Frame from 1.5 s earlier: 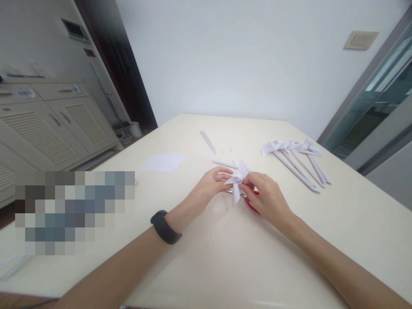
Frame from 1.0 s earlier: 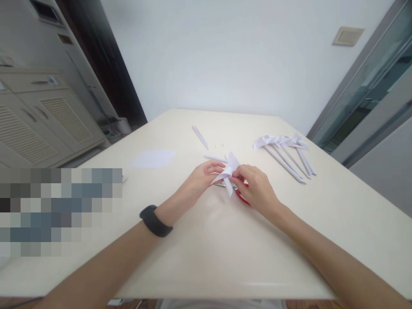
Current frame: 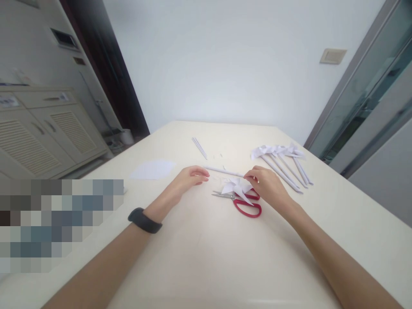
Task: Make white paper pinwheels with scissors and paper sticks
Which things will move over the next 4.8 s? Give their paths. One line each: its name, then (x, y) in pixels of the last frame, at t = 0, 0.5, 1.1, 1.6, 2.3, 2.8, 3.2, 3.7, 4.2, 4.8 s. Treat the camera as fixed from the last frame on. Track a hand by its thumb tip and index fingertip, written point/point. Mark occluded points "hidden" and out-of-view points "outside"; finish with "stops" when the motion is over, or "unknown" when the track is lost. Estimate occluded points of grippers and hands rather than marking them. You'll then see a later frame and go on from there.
thin white paper stick: (200, 149) (200, 149) (199, 149) (188, 155) (188, 222) (196, 239) (200, 242) (216, 255) (218, 256) (224, 251)
left hand: (208, 177)/(209, 176) (201, 170)/(200, 169) (192, 166)/(193, 164) (176, 159)/(172, 159) (186, 149)/(196, 153) (214, 171)/(222, 171) (221, 180)/(223, 183) (230, 191)/(227, 197) stops
right hand: (251, 177)/(246, 181) (251, 174)/(245, 178) (209, 158)/(212, 155) (212, 162)/(214, 163) (246, 185)/(245, 190) (245, 183)/(241, 186) (248, 183)/(245, 187) (239, 181)/(241, 184) stops

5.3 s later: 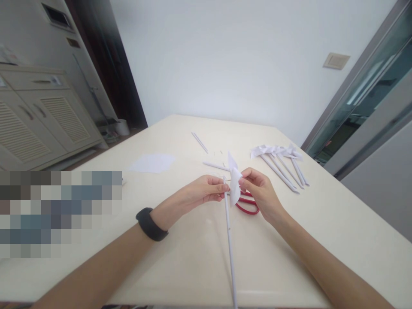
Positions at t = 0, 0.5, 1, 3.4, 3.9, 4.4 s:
white paper pinwheel head: (234, 179) (234, 185) (234, 182) (221, 165) (222, 167) (217, 164)
thin white paper stick: (230, 243) (226, 244) (229, 241) (224, 239) (223, 242) (218, 238)
left hand: (232, 188)/(231, 193) (234, 192)/(230, 198) (232, 189)/(231, 189) (219, 172)/(218, 174) (220, 173)/(221, 174) (217, 169)/(220, 171)

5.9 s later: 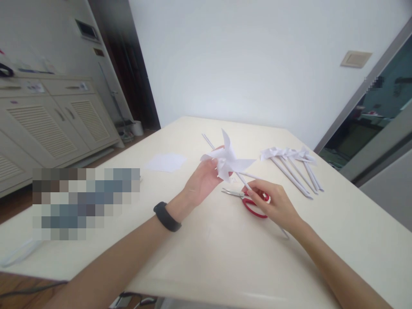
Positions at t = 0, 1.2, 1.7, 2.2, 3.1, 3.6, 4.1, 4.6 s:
white paper pinwheel head: (226, 160) (229, 173) (230, 181) (228, 165) (246, 140) (251, 144) (261, 155) (260, 154)
thin white paper stick: (256, 197) (271, 176) (265, 185) (262, 200) (272, 179) (278, 171) (282, 177) (283, 177)
left hand: (218, 158)/(224, 149) (199, 144)/(203, 144) (228, 179)/(231, 179) (219, 165)/(223, 166) (214, 166)/(220, 163) (216, 170)/(222, 169) (218, 173)/(222, 172) (219, 175)/(222, 175)
right hand: (250, 192)/(247, 198) (269, 177)/(262, 176) (263, 183)/(256, 183) (252, 192)/(247, 188) (264, 181)/(262, 183) (275, 178)/(273, 179) (280, 181)/(279, 182) (282, 180)/(279, 180)

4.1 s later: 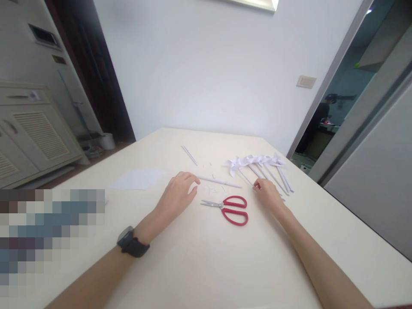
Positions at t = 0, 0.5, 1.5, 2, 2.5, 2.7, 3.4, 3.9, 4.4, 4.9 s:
thin white paper stick: (252, 185) (246, 179) stops
left hand: (195, 186)/(200, 185) (196, 188)/(200, 188) (197, 189)/(201, 190) (197, 190)/(201, 191) (197, 191)/(202, 192) (197, 192)/(202, 192) (198, 193)/(202, 194) (198, 193)/(202, 194) (195, 194)/(198, 192) (171, 185)/(173, 178)
right hand: (257, 187)/(256, 189) (259, 186)/(257, 187) (276, 191)/(278, 192) (265, 190)/(269, 192) (263, 194)/(261, 192) (262, 191)/(260, 191) (254, 188)/(253, 189) (252, 189)/(251, 191) (250, 189)/(249, 192) (248, 191)/(246, 194)

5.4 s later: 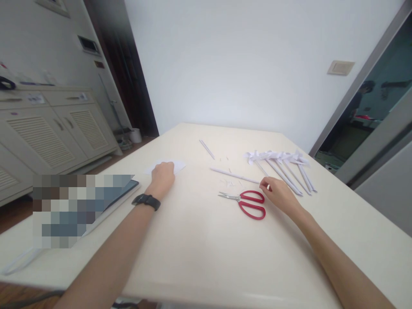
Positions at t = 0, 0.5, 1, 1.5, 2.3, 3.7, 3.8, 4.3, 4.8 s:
square white paper sheet: (167, 167) (165, 168) (162, 168) (162, 168) (165, 169) (243, 180) (240, 180) (233, 180) (234, 185)
left hand: (168, 172)/(172, 169) (168, 170)/(171, 170) (168, 168)/(169, 169) (166, 169)/(167, 169) (161, 163)/(164, 165) (237, 194)/(236, 195) (238, 196)/(240, 194) (238, 196)/(243, 190) (236, 198)/(242, 194)
right hand: (266, 186)/(263, 190) (265, 187)/(262, 191) (266, 188)/(263, 192) (265, 187)/(263, 190) (270, 183)/(270, 184) (261, 180)/(251, 171) (259, 184)/(246, 168) (248, 193)/(230, 181) (244, 194)/(232, 180)

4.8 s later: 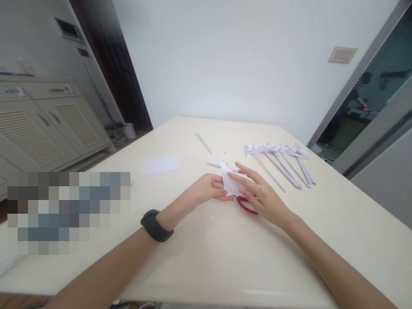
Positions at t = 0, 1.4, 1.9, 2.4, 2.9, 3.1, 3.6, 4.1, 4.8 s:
square white paper sheet: (232, 180) (243, 190) (244, 189) (246, 190) (244, 193) (243, 193) (246, 199) (248, 209) (249, 219)
left hand: (234, 194)/(240, 189) (236, 202)/(241, 188) (239, 200)/(239, 186) (235, 199)/(237, 190) (231, 200)/(234, 194) (231, 200)/(233, 193) (231, 204)/(233, 200) (233, 214)/(238, 210) (236, 227)/(241, 221)
right hand: (242, 189)/(230, 174) (241, 197)/(237, 188) (239, 197)/(235, 186) (245, 189)/(247, 193) (245, 188)/(255, 195) (244, 188)/(250, 194) (246, 185)/(257, 191) (249, 183)/(257, 191) (247, 185)/(247, 195)

